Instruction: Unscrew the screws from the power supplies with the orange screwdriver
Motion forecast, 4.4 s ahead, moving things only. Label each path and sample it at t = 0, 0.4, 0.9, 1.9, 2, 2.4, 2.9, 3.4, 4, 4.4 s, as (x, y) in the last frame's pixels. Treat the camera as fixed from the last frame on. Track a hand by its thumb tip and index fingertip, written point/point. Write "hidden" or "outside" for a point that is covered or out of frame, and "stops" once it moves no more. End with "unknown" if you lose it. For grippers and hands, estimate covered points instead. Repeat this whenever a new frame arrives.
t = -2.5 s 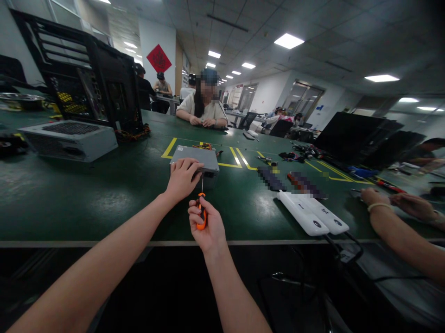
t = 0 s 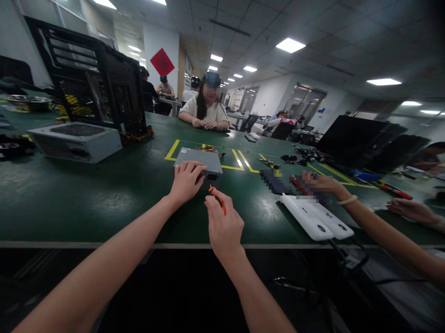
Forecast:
right hand: (209, 205)/(203, 199) (213, 203)/(209, 197) (209, 203)/(207, 194) (211, 207)/(205, 195) (214, 202)/(211, 192) (213, 207)/(213, 196) (215, 201)/(217, 193) (214, 206)/(212, 192) (217, 203)/(216, 195) (212, 203)/(209, 191)

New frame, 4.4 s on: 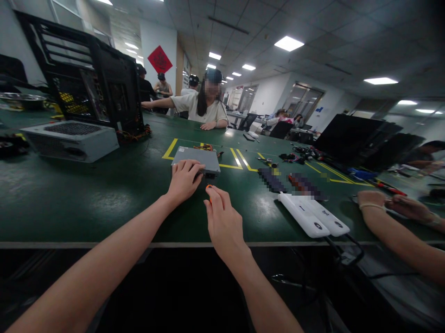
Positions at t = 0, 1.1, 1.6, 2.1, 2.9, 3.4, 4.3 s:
orange and black screwdriver: (209, 189) (213, 193) (207, 193) (207, 197) (207, 203) (209, 196) (208, 197)
right hand: (209, 202)/(206, 190) (206, 201)/(211, 191) (207, 205)/(205, 194) (204, 205)/(205, 192) (196, 221)/(199, 205) (205, 214)/(201, 203) (206, 209)/(202, 200)

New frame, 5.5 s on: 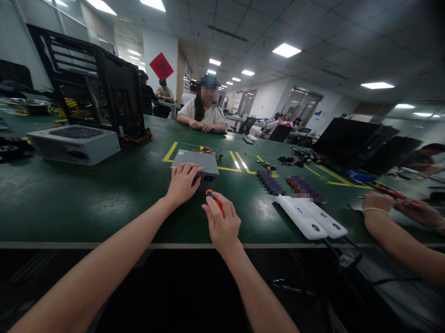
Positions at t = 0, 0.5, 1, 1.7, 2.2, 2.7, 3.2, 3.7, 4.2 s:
orange and black screwdriver: (212, 197) (211, 195) (208, 201) (204, 204) (202, 205) (211, 202) (210, 200) (208, 194) (208, 197)
right hand: (207, 208)/(204, 200) (209, 207)/(207, 199) (202, 215)/(197, 202) (198, 219)/(199, 202) (195, 220)/(196, 204) (202, 210)/(201, 205) (203, 206)/(208, 197) (208, 206)/(204, 198) (207, 205)/(205, 196)

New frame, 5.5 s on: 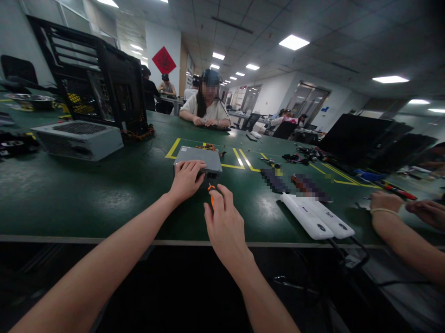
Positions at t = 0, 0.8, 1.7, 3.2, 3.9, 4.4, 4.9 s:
orange and black screwdriver: (211, 195) (210, 195) (227, 207) (239, 211) (235, 212) (236, 209) (238, 207)
left hand: (203, 174)/(207, 168) (203, 174)/(207, 168) (200, 170)/(204, 163) (207, 187)/(206, 186) (206, 192)/(208, 187) (204, 192)/(209, 179) (202, 191)/(204, 191)
right hand: (209, 203)/(210, 193) (209, 207)/(206, 196) (231, 214)/(232, 206) (249, 214)/(249, 214) (245, 214)/(245, 214) (246, 212)/(245, 211) (240, 215)/(243, 209)

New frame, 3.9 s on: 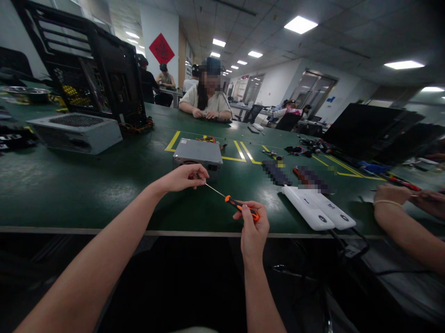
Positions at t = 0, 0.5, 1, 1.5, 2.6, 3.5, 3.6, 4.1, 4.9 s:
orange and black screwdriver: (234, 203) (236, 200) (238, 198) (235, 196) (221, 189) (222, 189) (224, 188) (222, 185) (227, 187)
left hand: (205, 184)/(208, 179) (204, 184)/(209, 171) (202, 184)/(204, 184) (202, 184)/(204, 184) (202, 171)/(208, 158) stops
right hand: (245, 205)/(245, 205) (246, 203)/(245, 202) (240, 206)/(243, 200) (235, 205)/(239, 198) (222, 198)/(218, 187) (221, 202)/(225, 188) (226, 201)/(224, 186) (220, 200)/(215, 190) (227, 197)/(226, 187)

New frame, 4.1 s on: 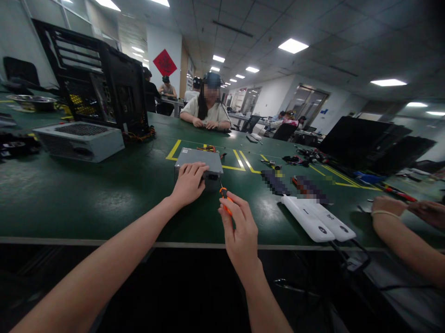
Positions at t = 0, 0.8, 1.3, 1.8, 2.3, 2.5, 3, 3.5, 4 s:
orange and black screwdriver: (225, 196) (229, 198) (227, 199) (226, 200) (224, 200) (222, 195) (219, 205) (219, 205) (212, 206)
right hand: (223, 212)/(217, 201) (229, 208)/(228, 198) (228, 210)/(226, 197) (225, 209)/(224, 197) (216, 204)/(210, 196) (210, 205)/(209, 201) (209, 223)/(213, 209) (210, 222)/(216, 207) (205, 226)/(206, 210)

